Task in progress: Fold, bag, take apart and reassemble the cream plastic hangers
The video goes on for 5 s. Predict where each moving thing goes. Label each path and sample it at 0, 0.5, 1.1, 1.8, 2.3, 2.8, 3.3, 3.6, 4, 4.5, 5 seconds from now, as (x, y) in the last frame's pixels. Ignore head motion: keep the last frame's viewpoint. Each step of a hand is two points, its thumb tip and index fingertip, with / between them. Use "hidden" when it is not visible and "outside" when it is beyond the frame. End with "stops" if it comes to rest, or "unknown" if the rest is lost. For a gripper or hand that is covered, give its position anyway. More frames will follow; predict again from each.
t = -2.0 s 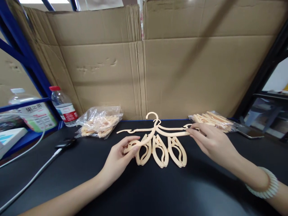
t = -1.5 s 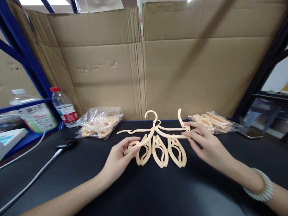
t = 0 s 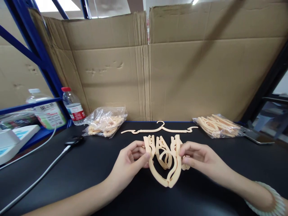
cream folding plastic hanger: (164, 165) (163, 167) (163, 166) (194, 141) (196, 150) stops
cream folding plastic hanger: (162, 128) (162, 128) (162, 128) (162, 128) (162, 128) (162, 128) (165, 129) (166, 129) (168, 120) (175, 112) (167, 124)
left hand: (154, 153)/(151, 148) (156, 159)/(155, 150) (158, 161)/(157, 153) (149, 154)/(151, 147) (148, 151)/(149, 147) (149, 152)/(149, 151) (149, 153)/(150, 153) (149, 153)/(150, 154) (147, 150)/(147, 149) (142, 144)/(141, 140) (142, 144)/(136, 129)
right hand: (182, 159)/(180, 157) (181, 184)/(165, 161) (183, 192)/(170, 176) (195, 137)/(193, 144) (193, 145)/(200, 151) (195, 134)/(187, 129) (191, 134)/(186, 133) (190, 134)/(189, 135) (193, 131)/(192, 131) (202, 125)/(202, 124) (201, 131)/(200, 130)

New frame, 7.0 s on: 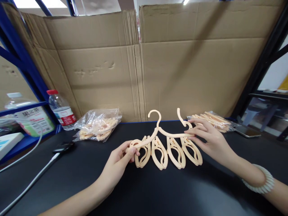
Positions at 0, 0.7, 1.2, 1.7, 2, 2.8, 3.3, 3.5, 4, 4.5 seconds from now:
cream folding plastic hanger: (158, 129) (158, 130) (162, 162) (159, 171) (160, 172) (161, 170) (159, 169) (161, 171) (157, 179) (127, 151)
left hand: (137, 146)/(140, 147) (138, 145)/(140, 147) (143, 151)/(141, 154) (149, 156)/(146, 162) (151, 159)/(149, 158) (154, 164)/(156, 153) (153, 164)/(152, 161) (155, 166)/(154, 161) (156, 164)/(153, 164) (130, 139)/(129, 134)
right hand: (191, 134)/(185, 134) (188, 135)/(184, 130) (188, 137)/(190, 132) (180, 173)/(168, 167) (183, 189)/(163, 167) (186, 198)/(165, 166) (182, 197)/(165, 178) (181, 198)/(164, 178) (177, 205)/(165, 190) (190, 143)/(186, 146)

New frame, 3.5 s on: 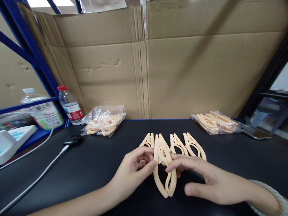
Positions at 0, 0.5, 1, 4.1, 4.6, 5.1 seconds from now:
cream folding plastic hanger: (194, 146) (194, 146) (194, 146) (185, 125) stops
cream folding plastic hanger: (164, 166) (159, 174) (131, 146) (138, 128) stops
cream folding plastic hanger: (178, 146) (178, 146) (178, 146) (171, 125) stops
clear plastic bag: (104, 113) (104, 113) (104, 113) (104, 113) (104, 113) (112, 110)
left hand: (158, 162)/(157, 156) (159, 159)/(156, 159) (134, 135)/(133, 131) unknown
right hand: (184, 192)/(167, 173) (179, 198)/(168, 184) (194, 140)/(190, 144) (172, 134)/(170, 133) stops

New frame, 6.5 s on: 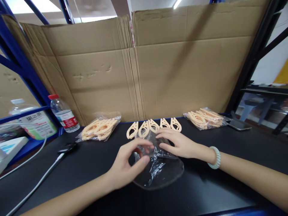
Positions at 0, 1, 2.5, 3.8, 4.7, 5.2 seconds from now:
cream folding plastic hanger: (176, 125) (175, 128) (172, 143) (161, 145) (158, 144) (157, 149)
clear plastic bag: (158, 163) (162, 160) (161, 158) (155, 161) (156, 165) (160, 166)
left hand: (149, 155)/(154, 148) (154, 176)/(159, 150) (151, 169)/(163, 168) (159, 180)/(165, 154) (159, 180)/(165, 157) (149, 169)/(159, 170)
right hand: (161, 145)/(156, 140) (174, 130)/(163, 122) (179, 139)/(176, 137) (165, 158)/(165, 160) (168, 175)/(160, 168) (175, 126)/(161, 121)

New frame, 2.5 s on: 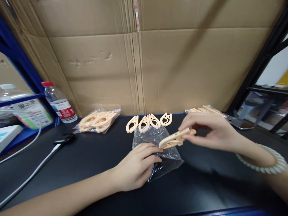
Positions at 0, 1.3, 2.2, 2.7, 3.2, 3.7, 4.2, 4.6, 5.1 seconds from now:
cream folding plastic hanger: (176, 139) (162, 140) (159, 139) (159, 144) stops
cream folding plastic hanger: (166, 119) (166, 119) (166, 119) (165, 120) (183, 133) (163, 182) (141, 147) (141, 144) (139, 144)
clear plastic bag: (161, 153) (155, 156) (156, 161) (159, 163) (158, 164) (155, 165) (151, 162) (149, 161) (151, 168)
left hand: (151, 164)/(163, 163) (158, 175)/(167, 150) (159, 176)/(167, 152) (149, 165)/(160, 166) (143, 165)/(160, 164) (146, 165)/(163, 161) (144, 168)/(164, 165) (144, 171)/(163, 167) (144, 170)/(160, 170)
right hand: (184, 135)/(180, 133) (166, 154)/(166, 156) (170, 172)/(161, 163) (176, 121)/(161, 116) (194, 136)/(188, 135) (177, 206)/(165, 198) (155, 184)/(149, 173) (147, 195)/(145, 177) (161, 160)/(157, 181)

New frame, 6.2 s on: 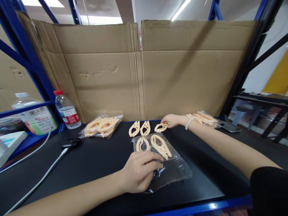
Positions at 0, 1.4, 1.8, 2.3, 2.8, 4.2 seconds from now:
cream folding plastic hanger: (162, 127) (167, 128) (167, 129) (167, 130) (168, 130) (184, 180)
left hand: (152, 168)/(164, 169) (152, 169)/(164, 169) (152, 169)/(165, 169) (152, 169)/(165, 170) (152, 169)/(165, 170) (149, 161)/(162, 158)
right hand: (168, 126)/(162, 126) (175, 132)/(176, 131) (175, 134)/(176, 132) (177, 134)/(179, 133) (180, 134)/(182, 134) (208, 212)/outside

